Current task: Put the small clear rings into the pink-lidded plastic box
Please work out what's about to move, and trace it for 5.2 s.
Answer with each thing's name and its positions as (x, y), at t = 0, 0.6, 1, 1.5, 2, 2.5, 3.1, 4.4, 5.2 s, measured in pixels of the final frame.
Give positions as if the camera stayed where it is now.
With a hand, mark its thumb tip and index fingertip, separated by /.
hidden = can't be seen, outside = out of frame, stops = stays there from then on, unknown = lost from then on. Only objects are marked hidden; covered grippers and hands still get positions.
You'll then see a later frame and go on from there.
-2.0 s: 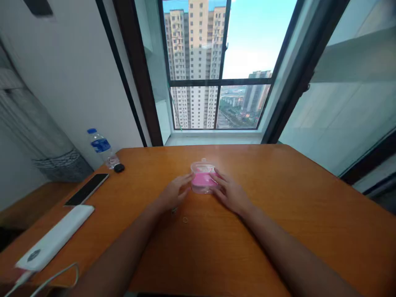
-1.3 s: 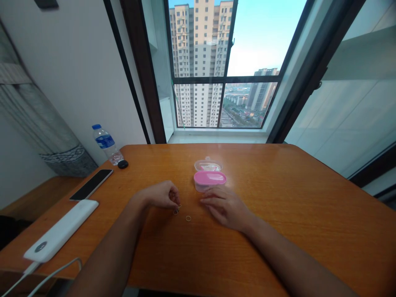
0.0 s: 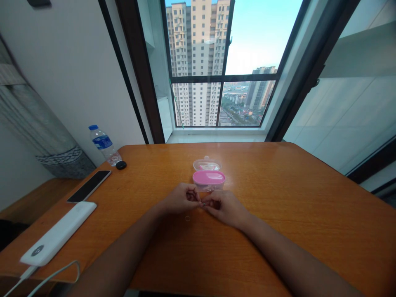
small clear ring: (202, 204) (206, 195) (208, 191) (203, 197) (204, 197) (221, 177) (221, 174) hidden hidden
small thin pale ring: (187, 218) (187, 218) (187, 218) (187, 218) (187, 218) (187, 218) (187, 218) (200, 214) (214, 189)
small clear ring: hidden (178, 206) (178, 206) (178, 206) (178, 206) (178, 206) (178, 206) (192, 201) (200, 188)
left hand: (204, 206)/(198, 202) (200, 192)/(193, 189) (199, 191)/(193, 188) (203, 199)/(197, 195) (203, 200)/(197, 195) (200, 191)/(196, 190) (176, 196)/(176, 199) (194, 202)/(191, 201) (202, 189)/(197, 185)
right hand: (205, 206)/(202, 205) (209, 199)/(207, 194) (211, 196)/(211, 191) (207, 201)/(204, 193) (209, 200)/(205, 196) (224, 177)/(224, 179) (225, 177)/(222, 176) (203, 215)/(203, 215) (213, 190)/(216, 185)

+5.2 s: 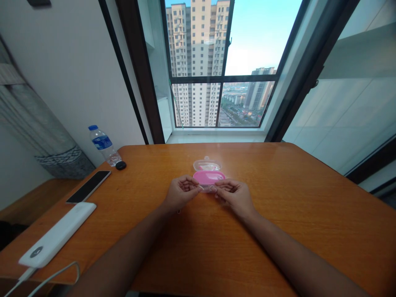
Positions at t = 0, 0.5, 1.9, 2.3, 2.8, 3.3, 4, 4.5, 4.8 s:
pink-lidded plastic box: (209, 178) (209, 178) (208, 179) (210, 183) (214, 188) (214, 188) (207, 182) stops
small thin pale ring: (215, 189) (213, 189) (222, 177) (221, 178) hidden hidden hidden hidden hidden
small clear ring: (200, 188) (202, 188) hidden hidden hidden hidden (175, 212) stops
left hand: (203, 189)/(197, 185) (202, 188)/(201, 187) (201, 189)/(194, 168) (205, 195)/(200, 173) (208, 201)/(205, 176) (208, 201)/(205, 177) (191, 194)/(192, 170) (176, 216)/(177, 212) (180, 212)/(178, 208)
right hand: (214, 190)/(216, 186) (214, 191)/(216, 185) (226, 176)/(224, 177) (225, 178)/(224, 178) (222, 182)/(220, 179) (221, 181)/(219, 180) (223, 182)/(218, 179) (222, 185)/(216, 181) (221, 186)/(215, 181)

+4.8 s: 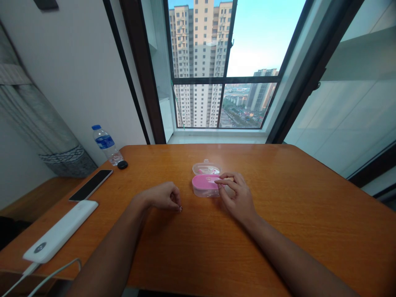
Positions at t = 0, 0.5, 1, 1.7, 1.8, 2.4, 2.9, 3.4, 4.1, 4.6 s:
small dark ring: (180, 210) (177, 206) (178, 206) (176, 210) (176, 210) (203, 205) (205, 199) (202, 190) (207, 196) (218, 184)
left hand: (180, 211)/(179, 208) (174, 200)/(174, 204) (178, 206)/(175, 207) (174, 214)/(174, 212) (172, 213)/(173, 213) (204, 207)/(200, 206) (205, 202)/(199, 200) (203, 193)/(199, 194) (207, 200)/(205, 199) (205, 197)/(201, 188)
right hand: (221, 186)/(215, 182) (221, 187)/(215, 182) (221, 187)/(215, 184) (221, 187)/(214, 183) (221, 188)/(214, 183) (205, 213)/(203, 201) (209, 202)/(201, 199) (214, 191)/(210, 192) (210, 198)/(205, 196) (219, 188)/(217, 186)

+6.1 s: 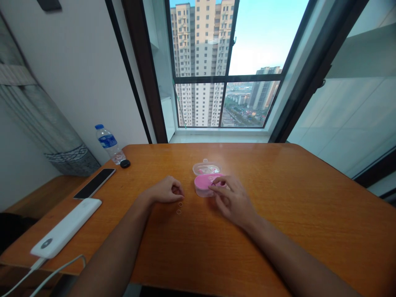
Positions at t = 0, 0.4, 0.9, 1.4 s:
right hand: (217, 195)/(208, 188) (193, 242)/(180, 220) (191, 240)/(180, 221) (189, 243)/(181, 218)

